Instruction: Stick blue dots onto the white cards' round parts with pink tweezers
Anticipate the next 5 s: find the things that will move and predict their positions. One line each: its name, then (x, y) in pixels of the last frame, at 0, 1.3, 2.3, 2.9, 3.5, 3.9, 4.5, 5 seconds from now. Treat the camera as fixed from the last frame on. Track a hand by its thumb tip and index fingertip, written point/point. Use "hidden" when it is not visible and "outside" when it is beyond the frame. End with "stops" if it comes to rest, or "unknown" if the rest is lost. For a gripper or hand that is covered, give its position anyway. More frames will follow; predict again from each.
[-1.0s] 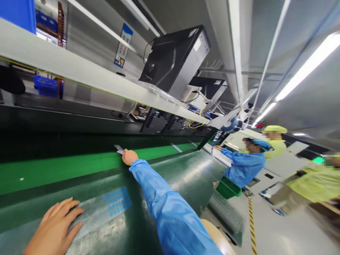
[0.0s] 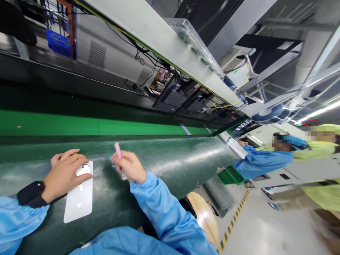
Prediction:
white card with round part: (79, 192) (93, 202) stops
blue dot sticker: hidden (111, 160) (102, 172) stops
left hand: (89, 173)/(88, 166) (96, 186)/(96, 174) (96, 186)/(100, 172) (97, 187)/(99, 173) (97, 186)/(100, 173) (97, 186)/(99, 173) (96, 186)/(99, 173) (96, 184)/(100, 176)
right hand: (109, 161)/(111, 165) (107, 149)/(114, 152) (101, 159)/(107, 165) (103, 161)/(108, 165) stops

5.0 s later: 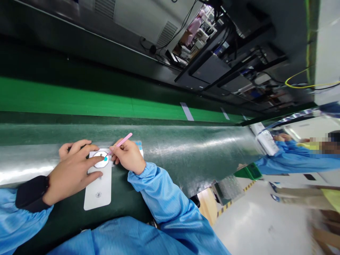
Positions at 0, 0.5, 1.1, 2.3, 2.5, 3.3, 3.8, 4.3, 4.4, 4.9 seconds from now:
left hand: (99, 169)/(104, 161) (98, 168)/(104, 163) (98, 169)/(103, 162) (95, 168)/(103, 160) (95, 169)/(103, 159) (94, 170)/(101, 161) (93, 169)/(100, 162) stops
right hand: (106, 148)/(110, 151) (105, 148)/(108, 151) (104, 145)/(110, 148) (100, 143)/(107, 146) stops

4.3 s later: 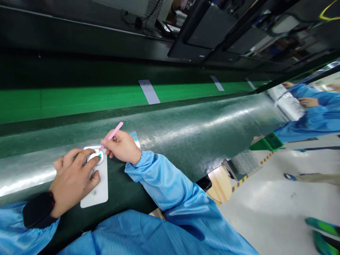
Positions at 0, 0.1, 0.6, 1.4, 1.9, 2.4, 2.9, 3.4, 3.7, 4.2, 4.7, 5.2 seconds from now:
pink tweezers: (111, 136) (111, 136) (112, 136) (114, 132) (114, 128) (111, 130) (113, 132) (114, 131) (127, 123) (128, 135) stops
white card with round part: (95, 178) (95, 178) (95, 177) (95, 177) (69, 182) (39, 80) outside stops
white card with round part: (149, 92) (149, 92) (149, 92) (149, 92) (149, 92) (149, 92) (114, 99) (95, 81) (63, 174) (89, 196) (94, 186) (95, 186)
blue dot sticker: (100, 156) (100, 156) (100, 156) (99, 155) (84, 147) hidden hidden hidden hidden hidden hidden hidden
left hand: (93, 167)/(99, 159) (93, 167)/(99, 159) (93, 166)/(99, 158) (97, 167)/(94, 155) (82, 147)/(76, 139) (54, 65)/(45, 65) (115, 106)/(118, 99) (89, 80)/(91, 89) (65, 153)/(78, 150) (87, 168)/(94, 164) (98, 172)/(98, 159) (100, 173)/(99, 159)
right hand: (92, 143)/(101, 144) (92, 143)/(101, 144) (95, 143)/(102, 144) (95, 131)/(105, 137) (102, 127)/(107, 133) (96, 127)/(105, 134) (97, 128)/(106, 134) (99, 127)/(108, 135) (111, 121)/(121, 127) (114, 142)/(122, 141) (113, 144)/(121, 143) (113, 142)/(124, 143)

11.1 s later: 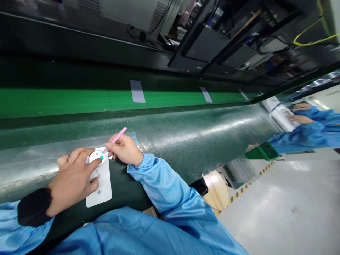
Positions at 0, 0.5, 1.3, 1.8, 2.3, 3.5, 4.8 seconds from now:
pink tweezers: (115, 140) (115, 140) (115, 140) (115, 140) (122, 135) (123, 134) (126, 132)
white card with round part: (99, 178) (99, 178) (99, 178) (98, 178) (98, 180) outside outside
white card with round part: (137, 91) (137, 91) (137, 91) (137, 91) (137, 91) (89, 90) (83, 184)
left hand: (93, 173)/(99, 161) (92, 173)/(101, 161) (92, 172)/(102, 159) (93, 172)/(99, 162) (93, 169)/(99, 157) (110, 98)/(103, 91) (86, 169)/(91, 162)
right hand: (95, 145)/(105, 146) (95, 144)/(106, 146) (94, 144)/(105, 145) (95, 143)/(106, 146) (108, 138)/(116, 139) (115, 134)/(121, 140) (113, 137)/(120, 137)

